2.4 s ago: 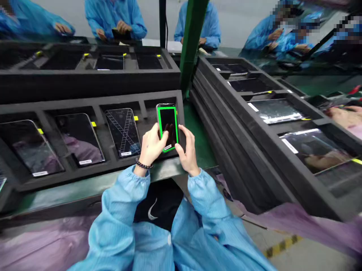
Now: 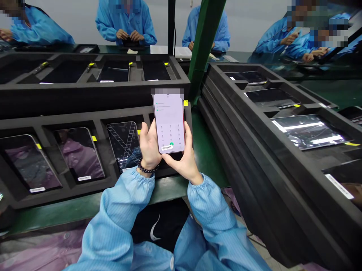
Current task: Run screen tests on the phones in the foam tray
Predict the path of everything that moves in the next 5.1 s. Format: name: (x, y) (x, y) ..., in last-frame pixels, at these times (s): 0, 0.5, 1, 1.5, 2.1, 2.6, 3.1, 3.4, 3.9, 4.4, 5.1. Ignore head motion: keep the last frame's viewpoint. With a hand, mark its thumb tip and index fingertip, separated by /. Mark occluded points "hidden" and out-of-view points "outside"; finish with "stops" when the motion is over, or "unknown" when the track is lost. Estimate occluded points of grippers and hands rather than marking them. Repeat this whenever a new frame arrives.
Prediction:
smartphone with protective film: (169, 123) (169, 123) (169, 122) (169, 122) (170, 122) (171, 122) (172, 123) (172, 124) (171, 141) stops
left hand: (143, 118)/(168, 113) (142, 117)/(168, 112) (143, 118)/(168, 109) (144, 119)/(167, 110) (143, 122)/(167, 112) (143, 121)/(168, 112) (144, 121)/(168, 111) (168, 126)/(170, 116) (173, 146)/(164, 128) (159, 152)/(160, 137) (98, 190)/(99, 176)
right hand: (161, 154)/(185, 121) (174, 150)/(185, 121) (176, 147)/(184, 121) (165, 152)/(185, 121) (163, 153)/(186, 122) (174, 146)/(185, 122) (158, 155)/(186, 121) (174, 147)/(187, 123) (198, 153)/(208, 132) (183, 134)/(179, 119) (181, 134)/(175, 124)

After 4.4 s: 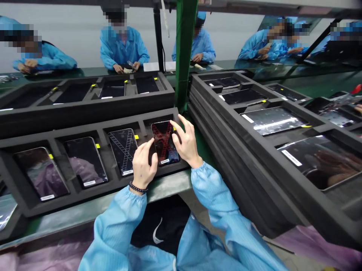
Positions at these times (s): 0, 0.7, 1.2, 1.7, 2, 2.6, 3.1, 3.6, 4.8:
left hand: (155, 151)/(155, 139) (103, 189)/(103, 176) (114, 190)/(107, 182) (114, 190)/(108, 181) stops
right hand: (174, 134)/(170, 122) (173, 135)/(167, 127) (171, 140)/(164, 137) (168, 151)/(163, 149) (166, 159)/(162, 158) (164, 146)/(158, 146) (159, 141)/(155, 132) (177, 161)/(171, 156) (131, 153)/(127, 146)

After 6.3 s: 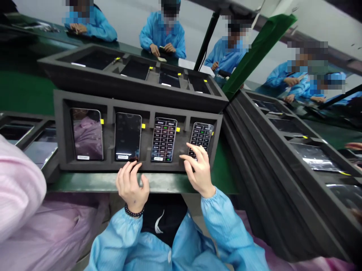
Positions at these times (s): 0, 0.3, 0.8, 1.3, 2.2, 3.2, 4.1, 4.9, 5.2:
left hand: (142, 175)/(140, 164) (141, 151)/(143, 143) (168, 142)/(173, 129) (163, 150)/(165, 135) (152, 171)/(156, 159) (151, 172)/(154, 158) (151, 172)/(156, 158) (151, 173)/(159, 160) (149, 175)/(152, 161)
right hand: (187, 160)/(180, 157) (213, 144)/(205, 139) (210, 143)/(211, 131) (208, 150)/(216, 136) (195, 171)/(191, 162) (195, 173)/(193, 161) (195, 171)/(193, 159) (195, 171)/(190, 160) (198, 171)/(196, 158)

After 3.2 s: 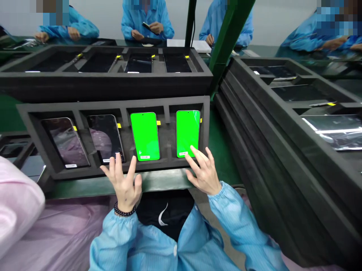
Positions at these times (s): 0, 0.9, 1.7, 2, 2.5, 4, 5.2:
smartphone with protective film: (145, 136) (145, 136) (145, 136) (145, 136) (145, 136) (177, 217) (180, 227)
left hand: (139, 172)/(134, 158) (139, 171)/(138, 158) (140, 172)/(141, 159) (138, 174)/(134, 161) (143, 125)/(146, 110) (168, 207)/(165, 186) (176, 210)/(180, 186)
right hand: (186, 167)/(182, 155) (187, 164)/(183, 152) (187, 164)/(179, 154) (190, 164)/(185, 150) (193, 162)/(188, 150) (190, 197)/(197, 211) (191, 187)/(182, 195)

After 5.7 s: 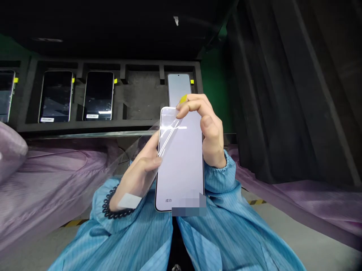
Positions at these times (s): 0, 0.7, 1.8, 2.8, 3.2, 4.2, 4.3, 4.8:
smartphone with protective film: (180, 89) (180, 89) (180, 89) (193, 88) (192, 91) (181, 166) (181, 169) (190, 162)
smartphone with protective film: (180, 160) (177, 158) (128, 100) (144, 92) stops
left hand: (168, 153)/(178, 122) (163, 152)/(175, 128) (124, 89)/(124, 84) (181, 64)/(179, 67) (179, 81)/(184, 75) (160, 150)/(163, 138) (160, 156)/(160, 139) (177, 151)/(178, 137)
right hand: (200, 112)/(177, 121) (200, 106)/(177, 127) (213, 106)/(203, 115) (217, 106)/(207, 113) (221, 104)/(210, 111) (219, 212)/(208, 188) (220, 216)/(208, 189) (205, 148)/(202, 153)

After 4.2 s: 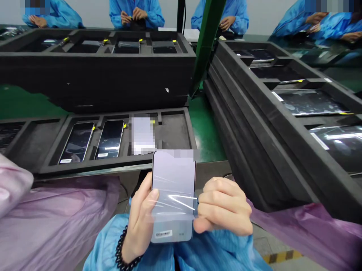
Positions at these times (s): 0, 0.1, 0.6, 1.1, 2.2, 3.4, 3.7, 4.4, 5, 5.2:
smartphone with protective film: (173, 196) (172, 198) (182, 192) (175, 201) (172, 129) (177, 132) stops
left hand: (155, 182)/(159, 170) (155, 187)/(157, 171) (170, 181)/(172, 168) unknown
right hand: (197, 230)/(196, 216) (196, 233)/(195, 216) (183, 177)/(187, 181) (194, 143)/(170, 156) (212, 140)/(203, 147) (177, 154)/(173, 144) (176, 155)/(172, 146) (176, 155)/(171, 146) (177, 156)/(173, 141) (177, 155)/(173, 142)

